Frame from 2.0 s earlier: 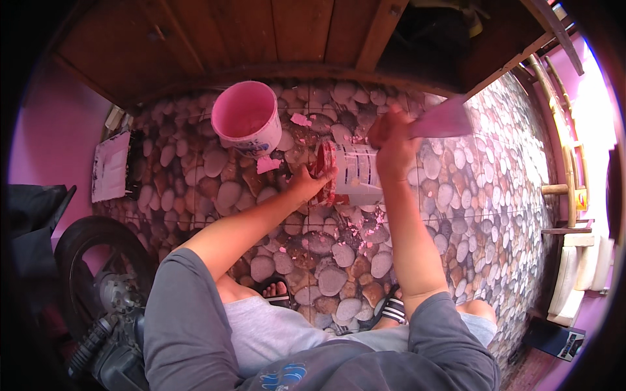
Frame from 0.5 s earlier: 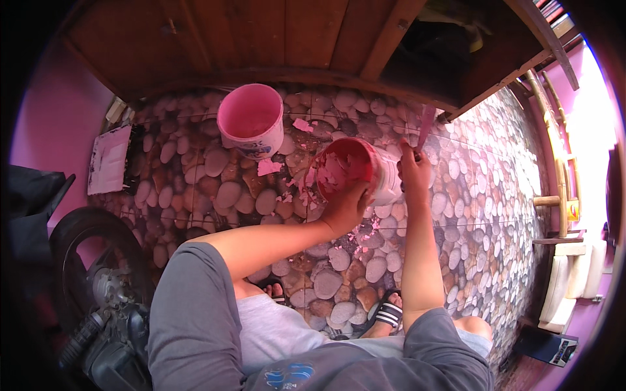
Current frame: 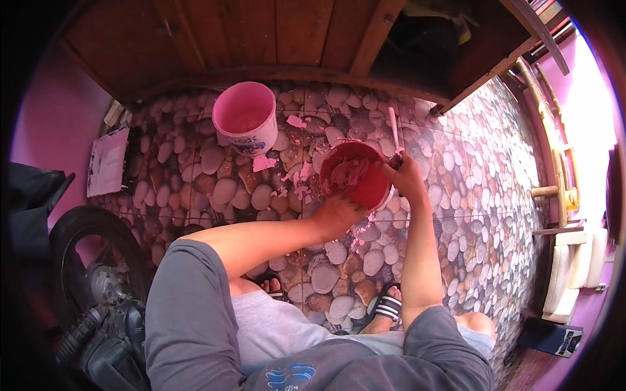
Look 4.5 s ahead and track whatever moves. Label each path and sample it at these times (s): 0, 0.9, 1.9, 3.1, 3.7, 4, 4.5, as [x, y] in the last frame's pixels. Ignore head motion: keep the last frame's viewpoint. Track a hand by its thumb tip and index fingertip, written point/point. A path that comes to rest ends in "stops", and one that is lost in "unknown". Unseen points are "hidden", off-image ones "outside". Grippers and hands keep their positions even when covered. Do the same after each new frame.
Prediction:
red paint bucket with white label: [356, 176] [349, 137] [215, 72] [361, 174] [349, 193] [348, 192] [341, 178]
metal scraper with dark handle: [396, 142] [406, 118] [423, 123] [448, 154] [500, 156] [415, 134] [386, 145]
left hand: [352, 218]/[361, 211] [344, 170]/[345, 158] [194, 107]/[205, 90] [338, 216]/[342, 211] [328, 194]/[319, 188] [324, 193]/[313, 191] [330, 184]/[327, 183]
right hand: [380, 161]/[394, 168] [375, 136]/[388, 150] [401, 118]/[398, 137] [438, 143]/[434, 156] [486, 121]/[473, 147] [400, 113]/[396, 133] [371, 131]/[369, 147]

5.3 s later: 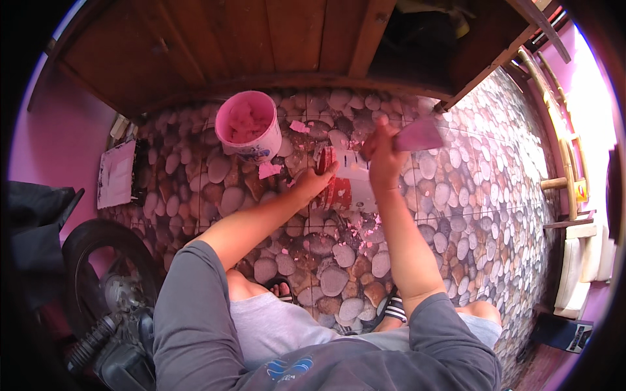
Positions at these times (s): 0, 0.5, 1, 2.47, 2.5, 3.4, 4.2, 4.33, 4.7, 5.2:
red paint bucket with white label: [346, 177] [350, 168] [345, 171] [363, 174] [364, 174] [362, 165] [214, 42] [210, 85] [233, 90] [291, 80]
metal scraper with dark handle: [401, 142] [394, 148] [398, 138] [400, 173] [401, 174] [398, 168] [419, 103] [420, 108] [421, 117] [468, 99]
left hand: [335, 164]/[323, 178] [338, 177]/[335, 174] [335, 163]/[329, 165] [351, 211]/[357, 203] [349, 214]/[356, 203] [311, 155]/[308, 155] [203, 107]/[191, 92] [213, 136]/[211, 122] [240, 138]/[239, 126] [249, 102]/[235, 95]
right hand: [384, 120]/[377, 140] [378, 132]/[376, 150] [383, 124]/[380, 138] [388, 176]/[397, 167] [389, 179]/[396, 171] [395, 176]/[398, 174] [407, 103]/[402, 100] [410, 110]/[402, 110] [413, 120]/[405, 118] [469, 122]/[466, 108]

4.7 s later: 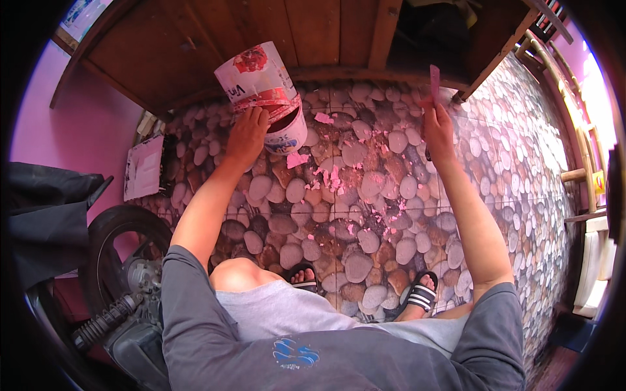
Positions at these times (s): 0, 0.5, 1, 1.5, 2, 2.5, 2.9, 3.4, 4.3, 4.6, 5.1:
red paint bucket with white label: [258, 83] [312, 69] [386, 198] [399, 199] [403, 202] [409, 202] [415, 203] [416, 208] stops
metal scraper with dark handle: [434, 102] [475, 81] [441, 206] hidden hidden hidden [423, 204] [421, 206] [416, 208] [413, 209] [409, 209]
left hand: [266, 128]/[265, 116] [276, 88]/[262, 84] [358, 189]/[352, 186] [379, 196]/[377, 172] [383, 203]/[379, 177] [388, 206]/[382, 178] [392, 207]/[387, 180] [394, 212]/[391, 184] stops
right hand: [427, 105]/[420, 104] [478, 102]/[475, 90] [459, 209]/[457, 197] [409, 198]/[408, 196] [429, 198]/[427, 195] [429, 206]/[430, 205] [434, 207]/[435, 204] [431, 210]/[430, 202] [421, 220]/[419, 213] [419, 225]/[415, 210] [415, 225]/[413, 216]

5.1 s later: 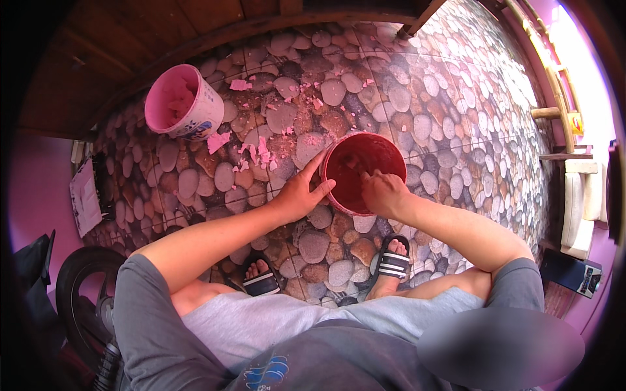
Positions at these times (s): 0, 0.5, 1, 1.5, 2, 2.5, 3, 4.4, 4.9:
red paint bucket with white label: [363, 173] [362, 172] [363, 169] [364, 171] [366, 171] [372, 185] [369, 185] [374, 184] [376, 186]
metal scraper with dark handle: [360, 171] [353, 173] [356, 171] [359, 169] hidden hidden hidden [368, 186] [369, 183]
left hand: [333, 184]/[325, 149] [334, 183]/[326, 151] [336, 181]/[323, 150] [337, 187]/[324, 150] [331, 168]/[318, 140] [337, 190]/[333, 156] [338, 193]/[335, 158] [344, 198]/[336, 163] [343, 199]/[336, 164]
right hand: [370, 190]/[367, 178] [364, 192]/[360, 182] [362, 178]/[365, 175] [364, 186]/[365, 180] [378, 186]/[377, 183] [370, 195]/[371, 188] [375, 190]/[373, 184] [379, 202]/[376, 191] [379, 204]/[375, 187]

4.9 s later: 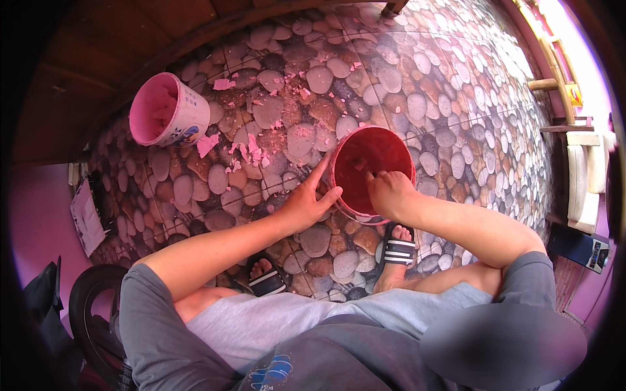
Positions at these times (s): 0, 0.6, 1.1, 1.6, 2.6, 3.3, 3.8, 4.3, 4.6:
red paint bucket with white label: [372, 174] [371, 172] [365, 160] [349, 169] [352, 170] [320, 134] [317, 142] [317, 143] [313, 140]
metal scraper with dark handle: [365, 170] [364, 161] [363, 164] [360, 169] [347, 176] [365, 145] [369, 153] [377, 165] [378, 169]
left hand: [338, 191]/[327, 154] [341, 190]/[327, 153] [332, 186]/[308, 159] [316, 163]/[299, 148] [320, 166]/[312, 153] [305, 153]/[285, 139] [326, 174]/[308, 129] [322, 177]/[306, 131] [319, 169]/[298, 125]
right hand: [377, 191]/[372, 174] [372, 181]/[371, 175] [369, 173]/[361, 161] [376, 176]/[364, 173] [358, 179]/[359, 179] [397, 151]/[377, 143] [388, 160]/[377, 157] [401, 169]/[382, 163] [403, 180]/[391, 168]

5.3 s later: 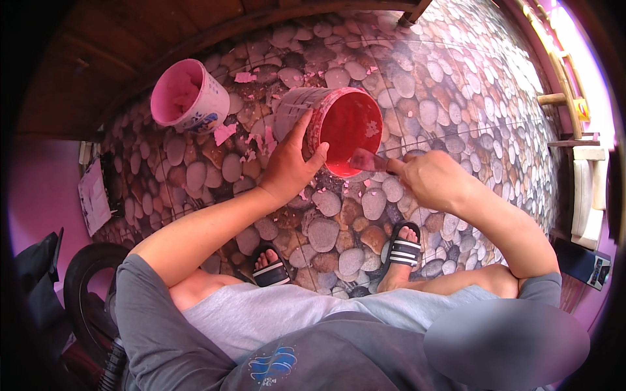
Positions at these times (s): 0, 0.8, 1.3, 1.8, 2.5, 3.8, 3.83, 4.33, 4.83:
red paint bucket with white label: [331, 129] [338, 124] [343, 121] [343, 116] [344, 147] [344, 131] [345, 132] [355, 151] [340, 125]
metal scraper with dark handle: [381, 163] [389, 145] [388, 150] [395, 133] [378, 116] [328, 150] [328, 147] [338, 128] [379, 150]
left hand: [329, 147]/[308, 109] [340, 135]/[326, 97] [334, 123]/[321, 89] [334, 118]/[324, 86] [313, 126]/[316, 110] [305, 139]/[304, 119] [306, 140]/[306, 119] [318, 158]/[316, 125] [317, 150]/[304, 114]
right hand: [416, 176]/[391, 155] [426, 152]/[401, 131] [424, 156]/[406, 133] [407, 129]/[414, 132] [379, 108]/[387, 105] [337, 161]/[335, 151] [336, 157]/[336, 148] [339, 133]/[338, 131] [392, 154]/[393, 152]

